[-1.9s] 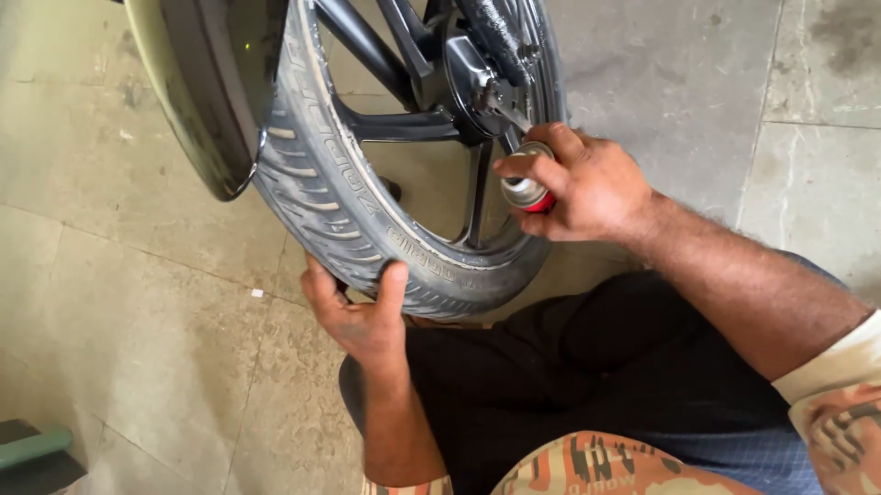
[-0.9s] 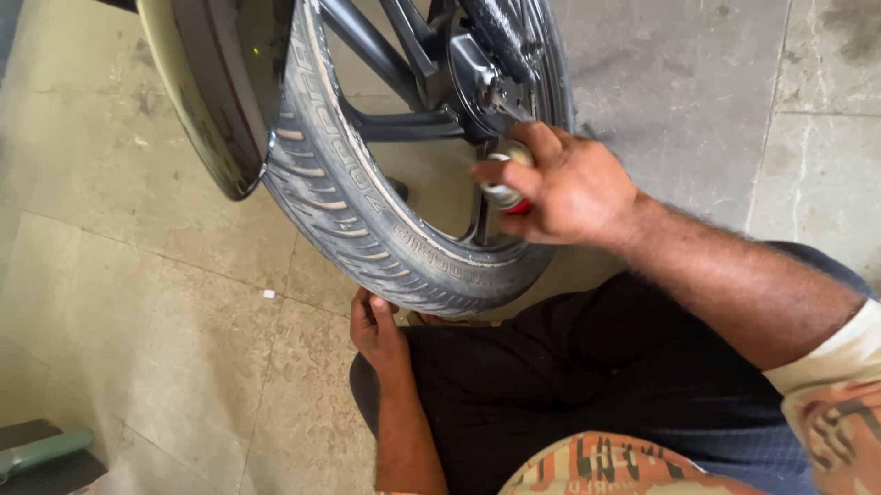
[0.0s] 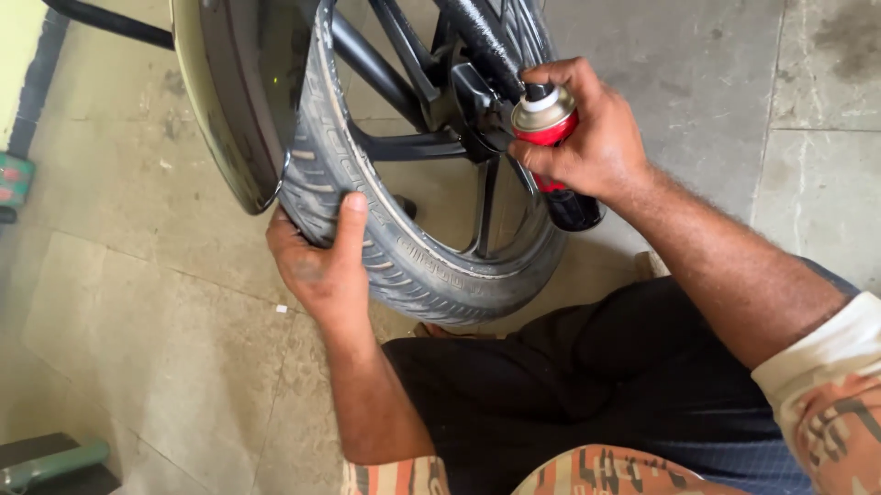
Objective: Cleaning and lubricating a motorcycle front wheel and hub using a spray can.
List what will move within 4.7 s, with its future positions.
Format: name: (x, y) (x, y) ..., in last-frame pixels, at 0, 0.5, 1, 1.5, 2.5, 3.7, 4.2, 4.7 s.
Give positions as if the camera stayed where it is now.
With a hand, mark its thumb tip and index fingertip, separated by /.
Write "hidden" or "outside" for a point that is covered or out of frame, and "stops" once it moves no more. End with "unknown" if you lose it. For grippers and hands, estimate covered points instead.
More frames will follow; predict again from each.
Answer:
red and black spray can: (555, 154) (545, 159) (504, 200) (504, 181) hidden (460, 151) (490, 139) (492, 192)
motorcycle front wheel with black spokes: (420, 162) (421, 167) (445, 168) (451, 169) (437, 176) (432, 172) stops
left hand: (357, 201)/(299, 190) (363, 240)/(303, 230) (369, 250)/(310, 234) (379, 250)/(316, 230) (379, 248)/(316, 227) (314, 257)/(315, 231) (302, 264)/(313, 237) (301, 263)/(315, 239)
right hand: (515, 148)/(541, 77) (505, 158)/(524, 82) (454, 203)/(447, 130) (459, 167)/(472, 82) unknown

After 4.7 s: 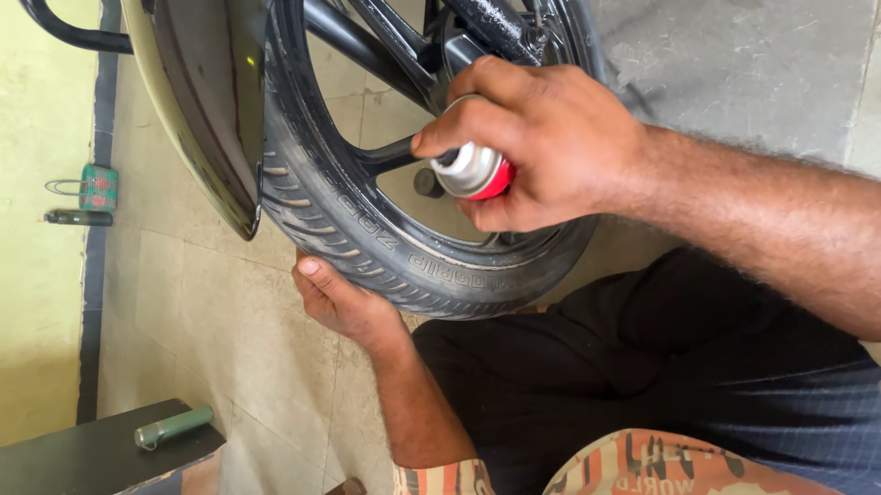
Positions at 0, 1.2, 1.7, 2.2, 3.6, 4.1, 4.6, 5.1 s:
red and black spray can: (478, 168) (520, 250) (544, 255) (559, 250) (558, 192) (553, 174) (567, 246) (597, 238)
motorcycle front wheel with black spokes: (420, 154) (414, 169) (414, 170) (403, 172) (394, 168) (390, 165) (392, 166) (391, 173)
left hand: (303, 267)/(322, 236) (298, 267)/(315, 236) (292, 271)/(306, 234) (288, 273)/(307, 233) (287, 270)/(302, 231) (288, 268)/(296, 227) (413, 312)/(352, 297) (448, 321)/(385, 295)
right hand: (467, 210)/(432, 143) (518, 294)/(474, 253) (549, 293)/(504, 258) (575, 289)/(509, 264) (556, 230)/(522, 189) (552, 207)/(521, 168) (575, 279)/(532, 246) (608, 276)/(549, 243)

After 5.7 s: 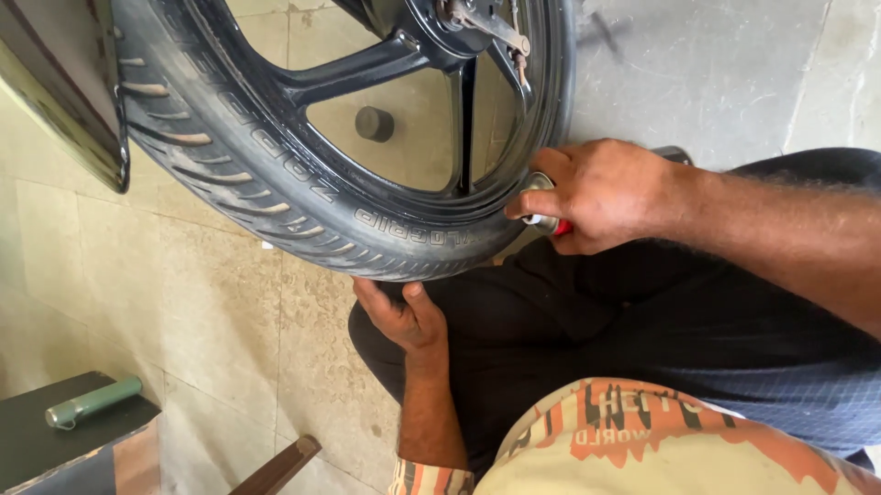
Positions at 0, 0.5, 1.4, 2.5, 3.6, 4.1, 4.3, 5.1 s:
red and black spray can: (551, 206) (539, 211) (485, 209) (548, 153) (502, 125) (503, 147) (533, 123) (590, 58)
motorcycle front wheel with black spokes: (344, 121) (353, 122) (371, 114) (396, 89) (356, 93) (337, 118) (328, 126) (334, 99)
left hand: (412, 284)/(349, 257) (412, 281)/(352, 258) (423, 286)/(368, 261) (342, 203)/(296, 184) (436, 277)/(369, 250) (395, 305)/(356, 295) (394, 300)/(361, 286) (423, 291)/(382, 279)
right hand: (551, 247)/(504, 204) (528, 241)/(495, 191) (472, 244)/(450, 187) (536, 178)/(514, 112) (472, 172)/(440, 85) (499, 204)/(459, 140) (491, 167)/(467, 65) (564, 89)/(546, 11)

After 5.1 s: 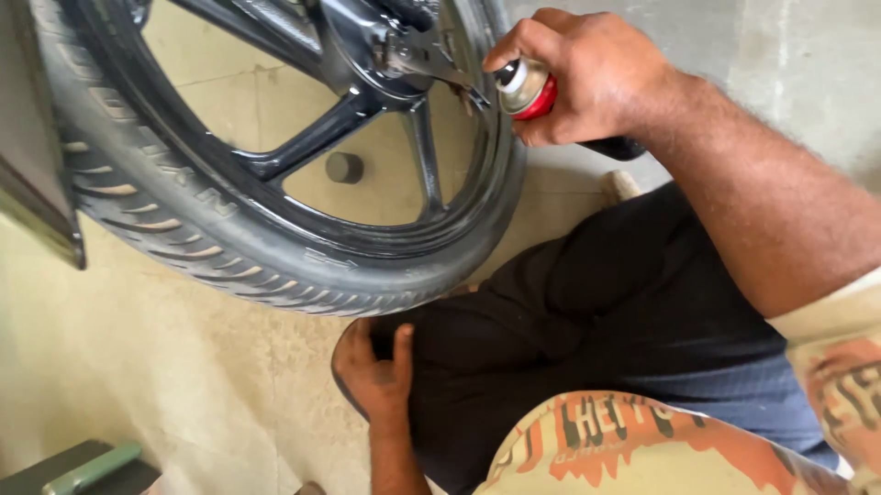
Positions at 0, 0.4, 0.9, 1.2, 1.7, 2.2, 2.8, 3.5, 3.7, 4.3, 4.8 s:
red and black spray can: (540, 99) (527, 201) (553, 130) (535, 174) (532, 134) (535, 131) (537, 151) (538, 160) (541, 150) (507, 186) (544, 98)
motorcycle front wheel with black spokes: (303, 144) (299, 131) (287, 138) (287, 149) (285, 158) (291, 146) (287, 156) (283, 155) (285, 165) (279, 176) (275, 176)
left hand: (404, 324)/(362, 315) (470, 292)/(397, 276) (432, 277)/(357, 273) (307, 276)/(234, 250) (371, 311)/(288, 294) (478, 256)/(393, 259) (435, 279)/(321, 291) (426, 276)/(319, 295) (416, 274)/(321, 290) (250, 244)/(143, 233) (259, 253)/(150, 247)
right hand: (519, 126)/(495, 60) (536, 218)/(482, 184) (556, 165)/(515, 109) (539, 203)/(491, 158) (534, 161)/(499, 126) (539, 168)/(502, 129) (537, 182)/(500, 145) (539, 197)/(487, 151) (539, 184)/(492, 133) (506, 215)/(460, 168) (536, 129)/(508, 79)

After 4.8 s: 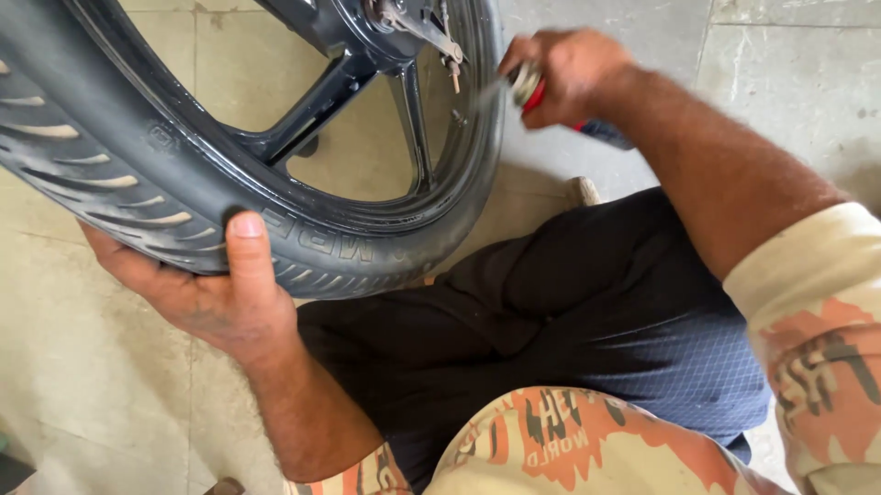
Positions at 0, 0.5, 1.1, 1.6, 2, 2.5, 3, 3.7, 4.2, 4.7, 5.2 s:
red and black spray can: (540, 96) (559, 73) (568, 133) (581, 112) (571, 130) (572, 125) (563, 74) (546, 98) (490, 115) (402, 117) (394, 120)
motorcycle front wheel with black spokes: (262, 135) (271, 135) (275, 127) (279, 139) (283, 135) (250, 145) (258, 124) (276, 116) (300, 116) (310, 113) (308, 113)
left hand: (240, 222)/(87, 204) (247, 230)/(97, 213) (274, 252)/(143, 245) (401, 285)/(271, 299) (434, 269)/(306, 299) (306, 265)/(130, 279) (313, 257)/(147, 270) (426, 263)/(300, 299) (447, 270)/(318, 289) (452, 269)/(326, 287) (452, 273)/(326, 292)
right hand: (529, 126)/(506, 72) (544, 106)/(524, 47) (544, 162)/(509, 106) (552, 140)/(534, 83) (544, 147)/(519, 98) (534, 140)/(513, 85) (540, 98)/(529, 37) (528, 131)/(513, 74) (480, 142)/(460, 81) (391, 159)/(361, 104) (363, 159)/(354, 95)

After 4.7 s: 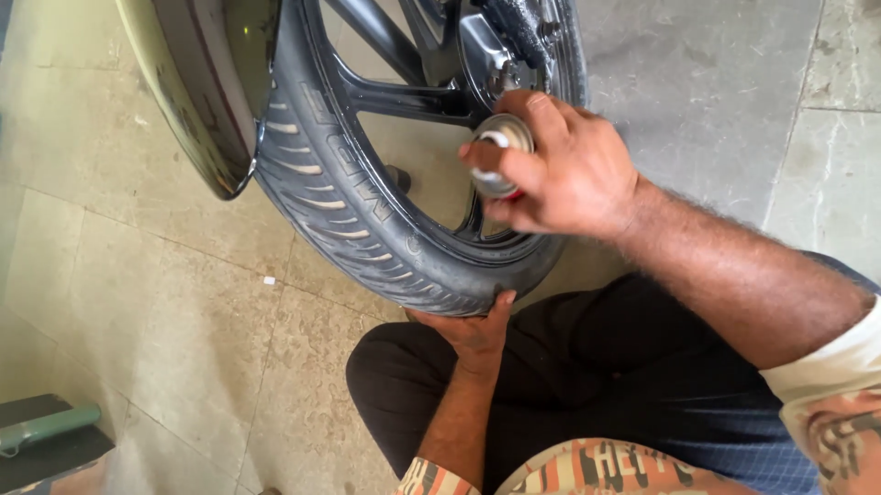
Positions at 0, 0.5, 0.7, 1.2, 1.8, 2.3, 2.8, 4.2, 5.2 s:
red and black spray can: (502, 158) (500, 158) (528, 142) (546, 125) (540, 181) (564, 145) (763, 32) (551, 152) (733, 63)
left hand: (513, 298)/(401, 297) (513, 300)/(403, 300) (510, 300)/(397, 298) (518, 298)/(410, 300) (424, 269)/(307, 248) (491, 292)/(380, 300) (492, 281)/(386, 298) (506, 288)/(402, 298) (481, 283)/(371, 296)
right hand: (484, 191)/(478, 144) (466, 187)/(478, 136) (507, 164)/(506, 100) (509, 138)/(523, 70) (520, 213)/(500, 153) (547, 170)/(538, 103) (580, 187)/(589, 117) (530, 160)/(543, 105) (697, 73)/(758, 5)

